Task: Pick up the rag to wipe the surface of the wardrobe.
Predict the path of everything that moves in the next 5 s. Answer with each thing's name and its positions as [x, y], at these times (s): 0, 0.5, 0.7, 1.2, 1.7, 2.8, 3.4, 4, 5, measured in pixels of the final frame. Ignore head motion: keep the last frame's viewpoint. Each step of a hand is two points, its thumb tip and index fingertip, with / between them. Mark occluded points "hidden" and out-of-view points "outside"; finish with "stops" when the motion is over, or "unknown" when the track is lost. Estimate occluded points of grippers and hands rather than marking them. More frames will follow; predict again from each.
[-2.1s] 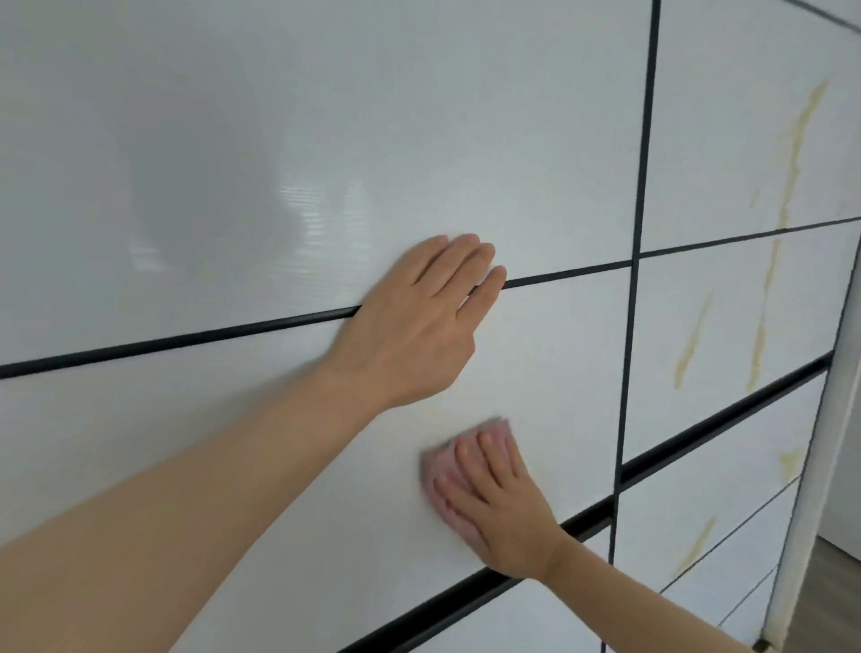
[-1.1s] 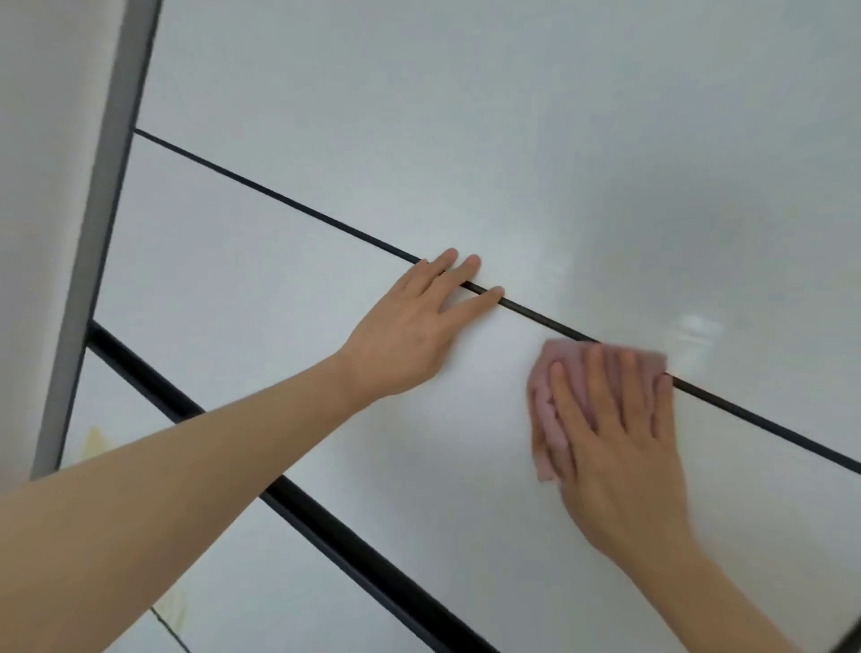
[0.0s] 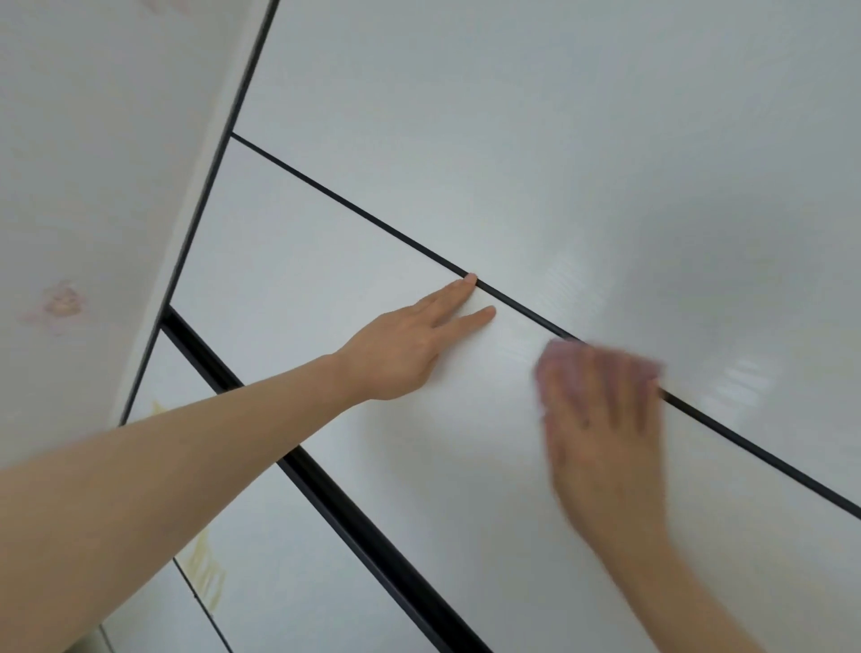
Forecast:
pink rag: [597, 377] [555, 312] [383, 498] [378, 470] [354, 400] [273, 366] [246, 346] [218, 317] [178, 279]
left hand: [417, 338]/[485, 307] [371, 312]/[422, 277] [360, 317]/[417, 279] [353, 313]/[403, 276] [329, 278]/[352, 242] [271, 231]/[291, 208] [233, 203]/[250, 178] [211, 204]/[229, 180] [192, 206]/[212, 184]
right hand: [568, 413]/[568, 358] [529, 341]/[532, 296] [406, 528]/[374, 489] [387, 497]/[363, 456] [362, 434]/[332, 385] [292, 383]/[270, 355] [254, 373]/[239, 344] [221, 333]/[210, 309] [175, 305]/[171, 268]

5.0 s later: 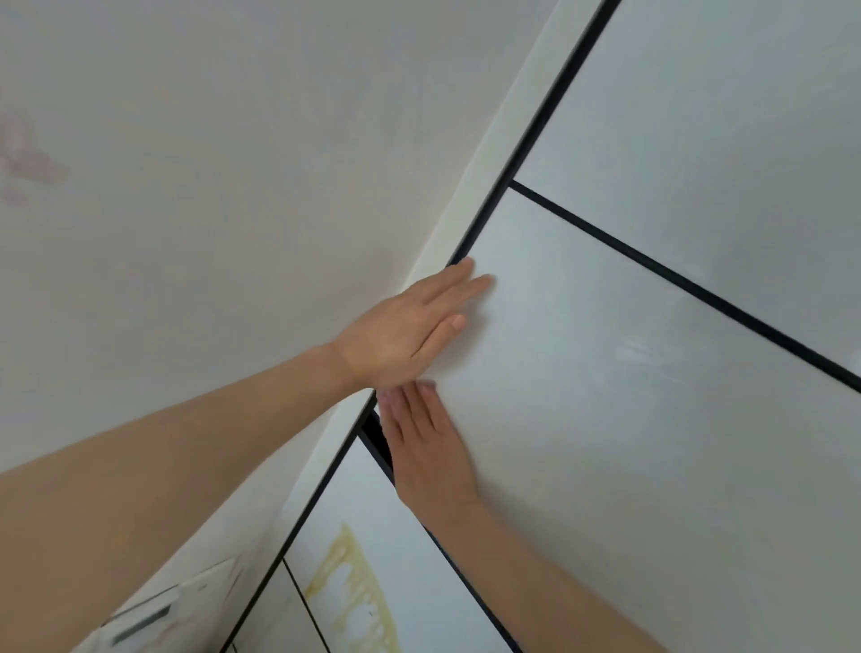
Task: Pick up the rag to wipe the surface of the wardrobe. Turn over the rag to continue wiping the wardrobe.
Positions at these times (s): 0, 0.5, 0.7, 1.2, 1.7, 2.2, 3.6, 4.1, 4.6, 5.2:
pink rag: [401, 397] [393, 491] [413, 516] [508, 648] outside outside hidden hidden hidden hidden
left hand: [456, 314]/[477, 271] [352, 482]/[396, 456] [335, 493]/[379, 465] [413, 567]/[445, 552] outside outside unknown
right hand: [398, 437]/[392, 381] [402, 564]/[394, 504] [433, 577]/[417, 517] outside/[502, 644] outside outside unknown

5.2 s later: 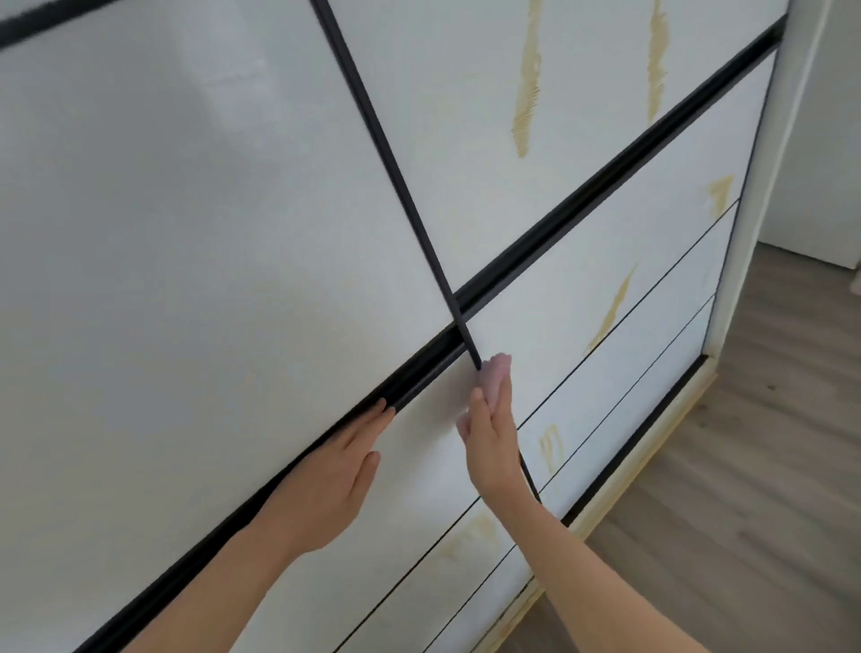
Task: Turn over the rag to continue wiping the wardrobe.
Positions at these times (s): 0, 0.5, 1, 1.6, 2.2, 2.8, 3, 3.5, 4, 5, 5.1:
pink rag: [492, 381] [488, 461] [505, 453] [435, 512] [360, 583] [271, 626] [239, 640] outside [301, 563] [195, 602] [259, 596]
left hand: [376, 452]/[393, 406] [352, 469]/[387, 435] [349, 469]/[383, 434] [277, 539]/[314, 495] [246, 568]/[290, 512] [173, 614]/[205, 567] outside/[218, 641] outside [302, 566]/[299, 575] [221, 582]/[211, 586] [253, 615]/[249, 610]
right hand: [477, 388]/[492, 348] [498, 451]/[490, 448] [509, 446]/[512, 442] [439, 512]/[442, 501] [384, 558]/[362, 570] [289, 561]/[255, 589] [253, 573]/[223, 625] [240, 589]/[213, 596] [248, 560]/[196, 591] [213, 590]/[163, 599] [208, 593]/[162, 594]

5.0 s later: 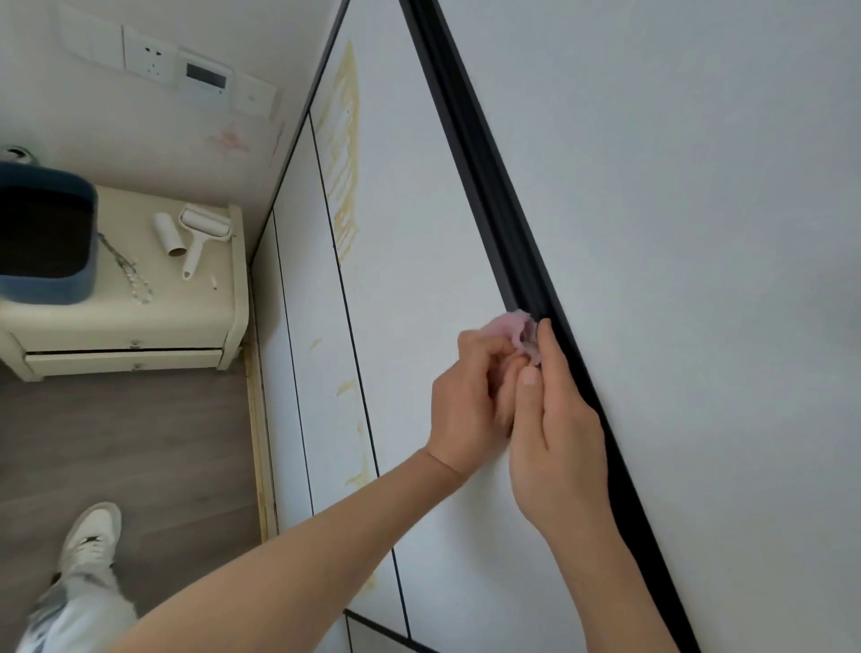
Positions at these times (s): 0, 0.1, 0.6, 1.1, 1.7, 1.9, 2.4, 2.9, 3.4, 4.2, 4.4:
pink rag: [513, 335] [466, 373] [468, 341] [478, 299] [452, 277] [366, 328] [378, 297] [374, 305] [400, 253] [402, 213] [402, 204]
left hand: [517, 362]/[519, 353] [453, 362]/[460, 360] [460, 336]/[461, 335] [483, 316]/[480, 307] [451, 282]/[453, 259] [354, 324]/[362, 324] [367, 287]/[370, 294] [363, 296]/[371, 298] [395, 247]/[393, 245] [444, 198]/[439, 181] [398, 207]/[395, 195]
right hand: [534, 369]/[538, 315] [532, 362]/[540, 314] [501, 298]/[506, 251] [496, 274]/[499, 237] [462, 203]/[467, 170] [465, 203]/[467, 173] [464, 201]/[473, 162] [459, 202]/[467, 167] [450, 159]/[455, 127] [431, 111]/[435, 84] [428, 99]/[428, 73]

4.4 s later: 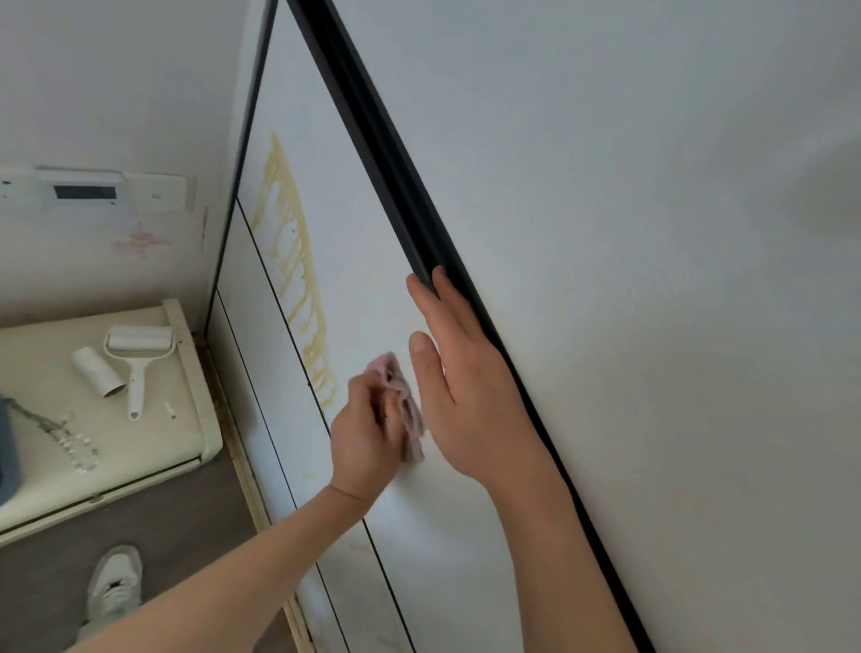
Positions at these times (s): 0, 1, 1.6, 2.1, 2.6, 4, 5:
pink rag: [397, 394] [398, 288] [380, 278] [380, 241] hidden [283, 209] [259, 174]
left hand: [391, 395]/[387, 390] [417, 312]/[421, 304] [375, 282]/[369, 276] [393, 268]/[395, 265] [394, 235]/[396, 231] [270, 201]/[275, 206] [248, 162]/[255, 170]
right hand: [424, 330]/[414, 274] [396, 263]/[397, 210] [393, 258]/[400, 199] [359, 208]/[368, 153] [357, 174]/[368, 129] [320, 97]/[329, 65] [313, 99]/[331, 59]

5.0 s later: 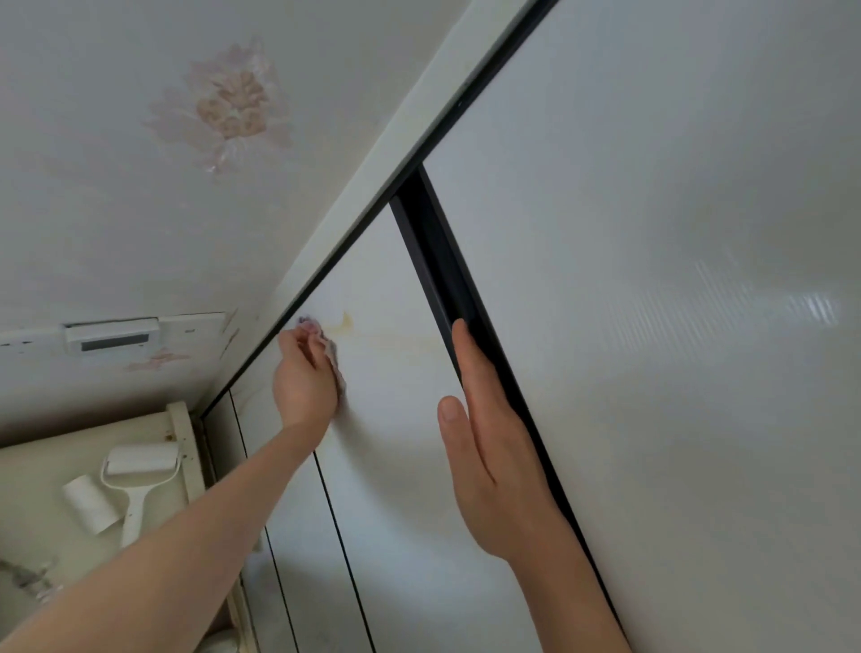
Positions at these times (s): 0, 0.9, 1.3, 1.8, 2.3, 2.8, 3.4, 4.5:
pink rag: [320, 347] [383, 255] [425, 235] [329, 338] [380, 355] [305, 367] [323, 392] [284, 397]
left hand: [311, 337]/[315, 341] [375, 253]/[379, 261] [425, 252]/[418, 259] [323, 338]/[332, 339] [374, 353]/[376, 353] [300, 366]/[307, 361] [315, 387]/[316, 381] [283, 396]/[285, 389]
right hand: [446, 392]/[459, 326] [427, 320]/[444, 261] [420, 318]/[435, 253] [425, 328]/[441, 263] [425, 326]/[441, 263] [396, 342]/[430, 264] [331, 470]/[337, 435] [335, 453]/[342, 430]

